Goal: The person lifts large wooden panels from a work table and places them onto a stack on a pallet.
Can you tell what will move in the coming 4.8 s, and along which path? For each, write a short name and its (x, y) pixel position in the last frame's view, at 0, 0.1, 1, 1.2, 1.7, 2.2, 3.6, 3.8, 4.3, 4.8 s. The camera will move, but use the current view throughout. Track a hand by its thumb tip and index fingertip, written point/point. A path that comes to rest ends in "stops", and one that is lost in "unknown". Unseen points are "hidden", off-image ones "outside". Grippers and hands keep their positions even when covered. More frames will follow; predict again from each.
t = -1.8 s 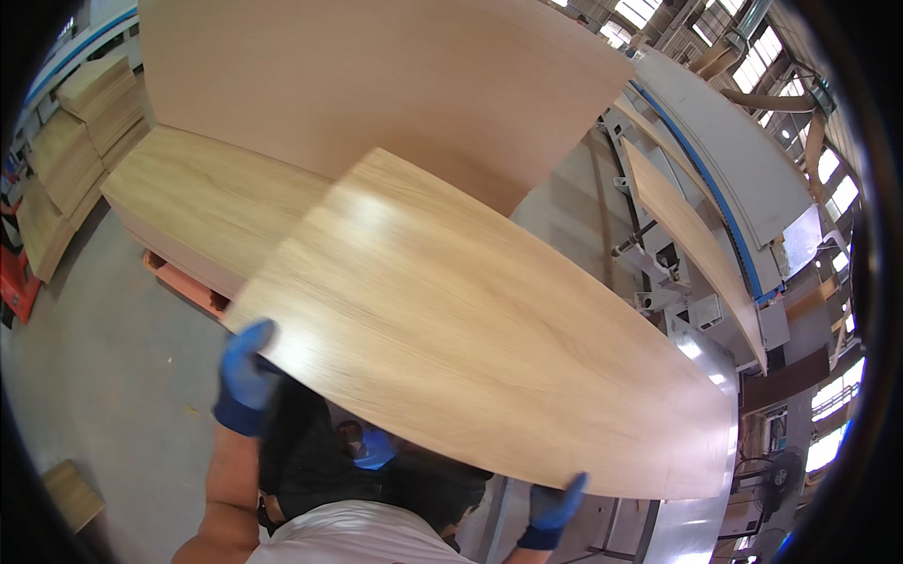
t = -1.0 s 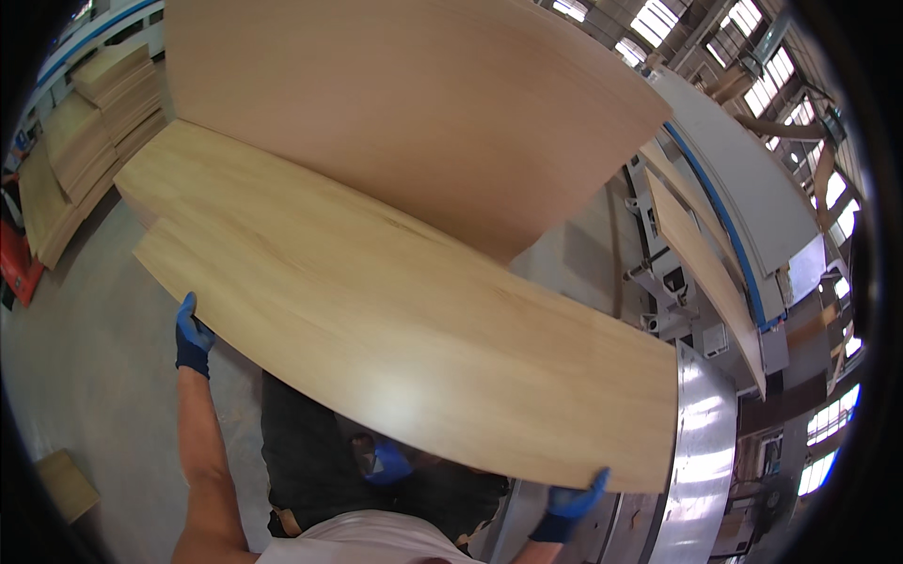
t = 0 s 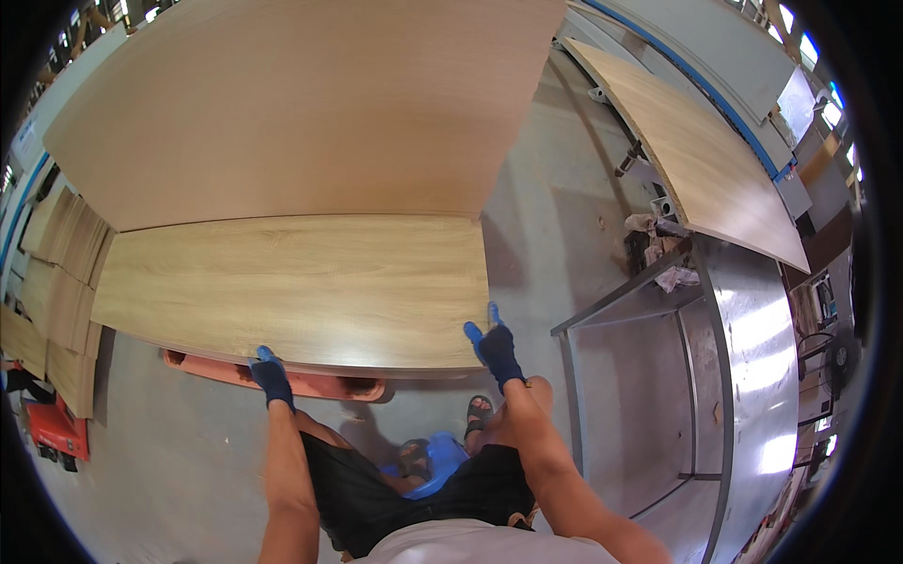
light oak wooden panel: (285, 288) (265, 296) (268, 274) (268, 274) (268, 274) (268, 274) hidden hidden hidden hidden
light oak wooden panel: (722, 183) (722, 183) (722, 183) (722, 183) (736, 356) (686, 372) (279, 295) (276, 289) (291, 281) (282, 322)
light oak wooden panel: (670, 109) (670, 109) (670, 109) (670, 109) (670, 109) (670, 109) (670, 109) (670, 109) (670, 109) (781, 312)
left hand: (261, 344)/(257, 348) (271, 349)/(265, 353) (264, 325)/(265, 335) (332, 346)/(334, 348) (564, 456)/(562, 415) (440, 397)/(445, 385) (233, 340)/(229, 348) (215, 334)/(224, 347) (224, 324)/(207, 329) (470, 384)/(476, 369)
right hand: (468, 325)/(494, 305) (479, 323)/(491, 308) (509, 299)/(494, 297) (669, 319)/(651, 289) (635, 405)/(625, 382) (553, 439)/(528, 420) (510, 345)/(516, 339) (471, 325)/(488, 320) (649, 294)/(619, 263) (715, 361)/(705, 335)

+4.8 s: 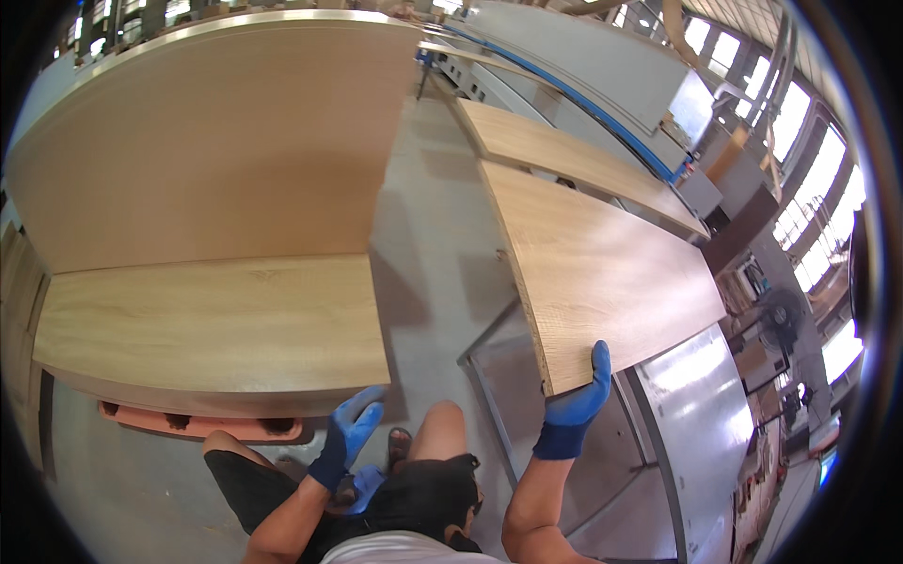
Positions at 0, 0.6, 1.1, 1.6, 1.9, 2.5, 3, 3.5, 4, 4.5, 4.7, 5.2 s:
light oak wooden panel: (618, 268) (523, 355) (363, 392) (258, 354) (210, 325) (195, 327) (203, 311) (195, 321) stops
light oak wooden panel: (593, 159) (593, 159) (593, 159) (593, 159) (593, 159) (593, 159) (593, 159) (593, 159) (620, 266) (562, 359) (484, 366) (355, 391)
left hand: (366, 402)/(373, 390) (293, 413)/(310, 398) (127, 459)/(137, 439) (158, 410)/(164, 402) (183, 383)/(184, 392) (142, 381)/(156, 397) (159, 379)/(169, 391) (328, 435)/(333, 437) (375, 427)/(390, 425) (355, 431)/(373, 418) (179, 407)/(194, 391) (147, 459)/(151, 441)
right hand: (599, 345)/(587, 326) (552, 458)/(521, 440) (649, 412)/(637, 395) (386, 444)/(370, 446) (417, 364)/(427, 354) (372, 354)/(387, 361) (365, 354)/(375, 351) (578, 274)/(548, 251) (594, 346)/(578, 323) (445, 477)/(418, 460) (604, 446)/(579, 427) (617, 422)/(609, 407)

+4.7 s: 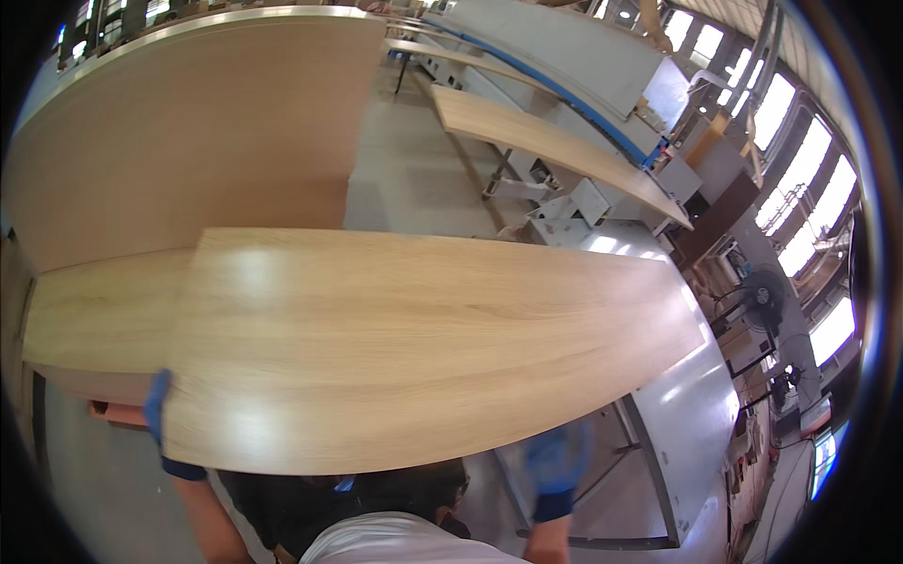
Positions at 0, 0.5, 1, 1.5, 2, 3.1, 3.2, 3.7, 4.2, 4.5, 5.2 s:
light oak wooden panel: (459, 341) (333, 367) (225, 329) (182, 312) (190, 304) (191, 302) (191, 302) (191, 302) (191, 302) (191, 302) hidden
light oak wooden panel: (567, 145) (567, 145) (567, 145) (567, 145) (567, 145) (616, 248) (604, 257) (567, 333) (360, 366) (315, 368) (200, 305)
left hand: (167, 386)/(181, 372) (136, 447)/(141, 429) (165, 382)/(167, 382) (133, 364)/(145, 379) (125, 358)/(138, 375) (333, 407)/(335, 399) (366, 397)/(378, 389) (427, 419)/(436, 403) (92, 433)/(98, 408) (131, 448)/(134, 425) (154, 357)/(159, 374)
right hand: (584, 424)/(559, 405) (598, 401)/(589, 387) (373, 410)/(363, 409) (375, 340)/(380, 344) (358, 338)/(372, 348) (608, 311)/(594, 296) (634, 337)/(614, 323) (473, 449)/(451, 434) (632, 409)/(618, 393) (536, 419)/(525, 403) (409, 334)/(410, 330)

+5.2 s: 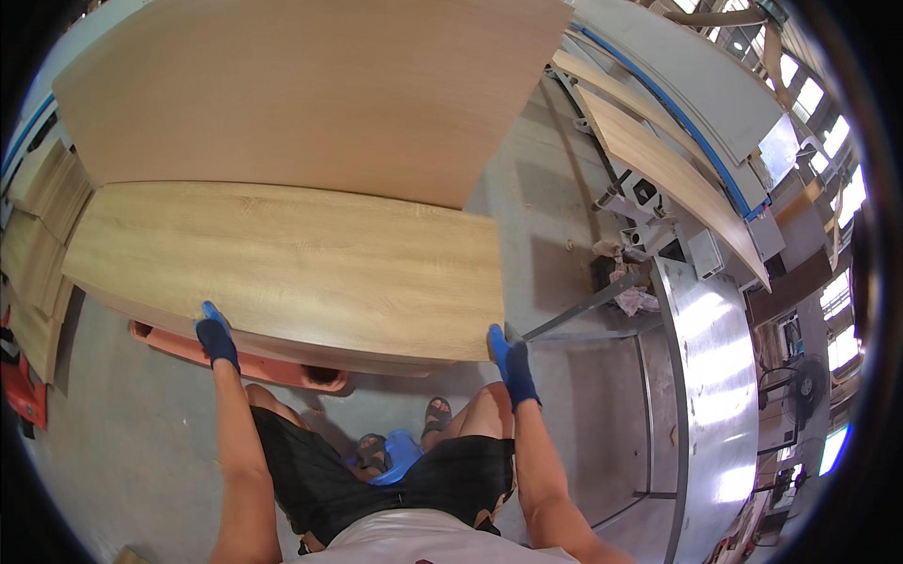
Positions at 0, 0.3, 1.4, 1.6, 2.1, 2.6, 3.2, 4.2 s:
light oak wooden panel: (278, 265) (261, 264) (259, 257) (259, 257) (259, 257) (259, 257) (259, 257) hidden
light oak wooden panel: (680, 180) (680, 180) (696, 267) (700, 320) (651, 384) (464, 401) (296, 302) (252, 257)
left hand: (208, 302)/(211, 318) (176, 296)/(189, 314) (388, 392)/(391, 391) (439, 404)/(444, 398) (485, 442)/(495, 426) (125, 392)/(127, 368) (215, 346)/(215, 338) (159, 290)/(167, 303)
right hand: (495, 331)/(496, 327) (457, 322)/(461, 330) (674, 310)/(665, 291) (700, 409)/(687, 394) (547, 480)/(525, 456) (663, 457)/(657, 434) (424, 407)/(411, 398) (451, 310)/(451, 317)

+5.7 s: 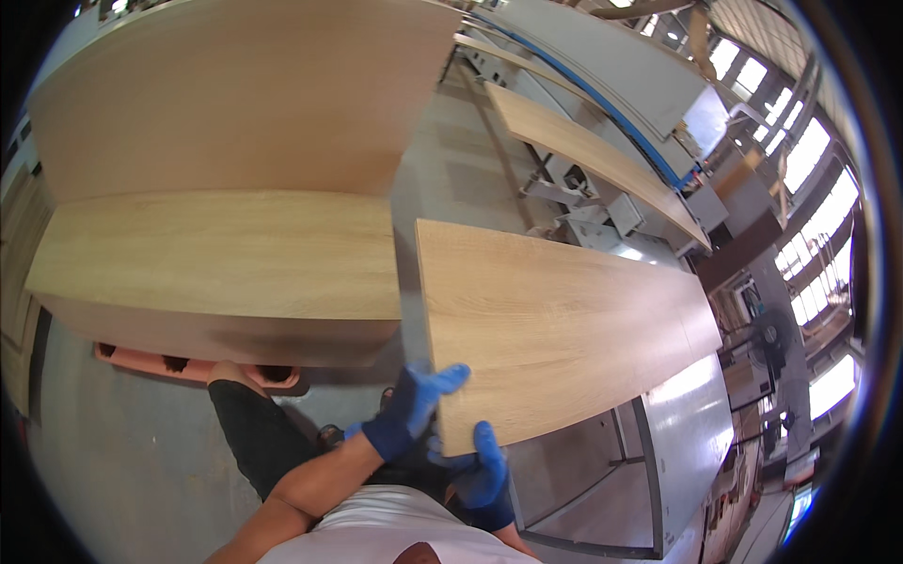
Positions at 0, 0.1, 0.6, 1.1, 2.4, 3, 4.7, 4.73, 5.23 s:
light oak wooden panel: (586, 321) (563, 317) (379, 348) (253, 296) (217, 244) (217, 244) hidden hidden hidden
light oak wooden panel: (604, 158) (604, 158) (604, 158) (604, 158) (604, 158) (639, 296) (254, 245) (240, 252) (236, 244)
left hand: (461, 372)/(465, 363) (403, 362)/(412, 355) (123, 396)/(125, 373) (171, 343)/(171, 342) (173, 331)/(185, 336) (458, 379)/(470, 376) (178, 311)/(183, 315) (174, 308)/(180, 314) (144, 295)/(151, 312)
right hand: (488, 427)/(457, 414) (448, 435)/(417, 428) (625, 416)/(615, 398) (366, 389)/(350, 387) (574, 244)/(549, 218) (627, 384)/(611, 374) (427, 310)/(439, 304) (425, 299)/(440, 297) (386, 286)/(388, 288)

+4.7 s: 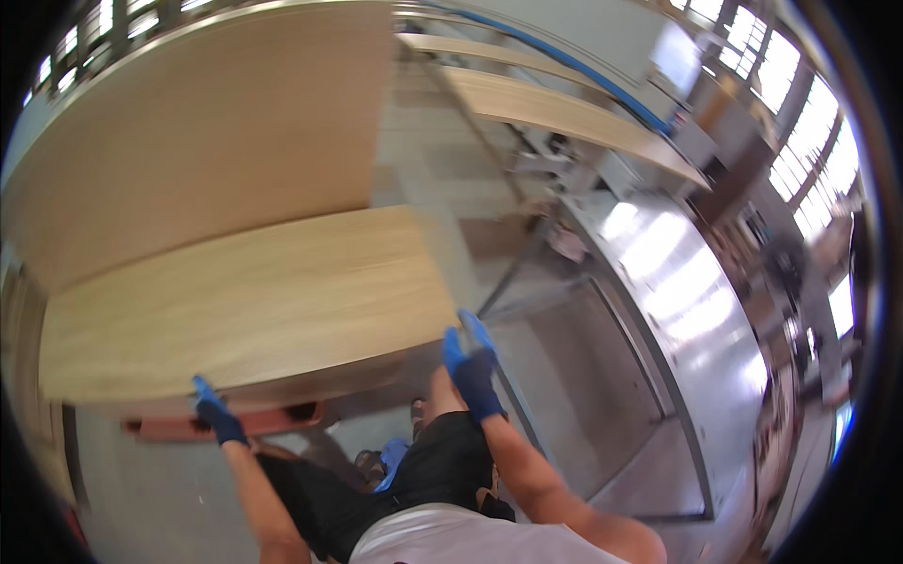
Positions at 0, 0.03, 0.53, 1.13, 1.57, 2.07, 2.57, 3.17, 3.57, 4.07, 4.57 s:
light oak wooden panel: (247, 303) (235, 313) (230, 302) (220, 302) (220, 302) (220, 302) (220, 302) (220, 302) hidden hidden hidden
light oak wooden panel: (581, 118) (581, 118) (581, 118) (581, 118) (637, 178) (664, 322) (497, 353) (323, 359) (232, 327) (219, 311) (216, 296)
left hand: (193, 380)/(199, 381) (188, 377)/(196, 380) (156, 371)/(168, 384) (173, 379)/(186, 387) (345, 407)/(352, 406) (545, 406)/(556, 396) (211, 422)/(220, 409) (167, 438)/(172, 415) (185, 382)/(188, 386) (150, 370)/(167, 389) (143, 367)/(162, 377)
right hand: (437, 327)/(449, 317) (433, 316)/(448, 308) (390, 310)/(393, 309) (448, 279)/(427, 277) (593, 198)/(578, 186) (645, 423)/(633, 405) (641, 415)/(617, 398) (465, 407)/(442, 402) (487, 331)/(482, 320) (421, 314)/(424, 324) (396, 312)/(400, 320)

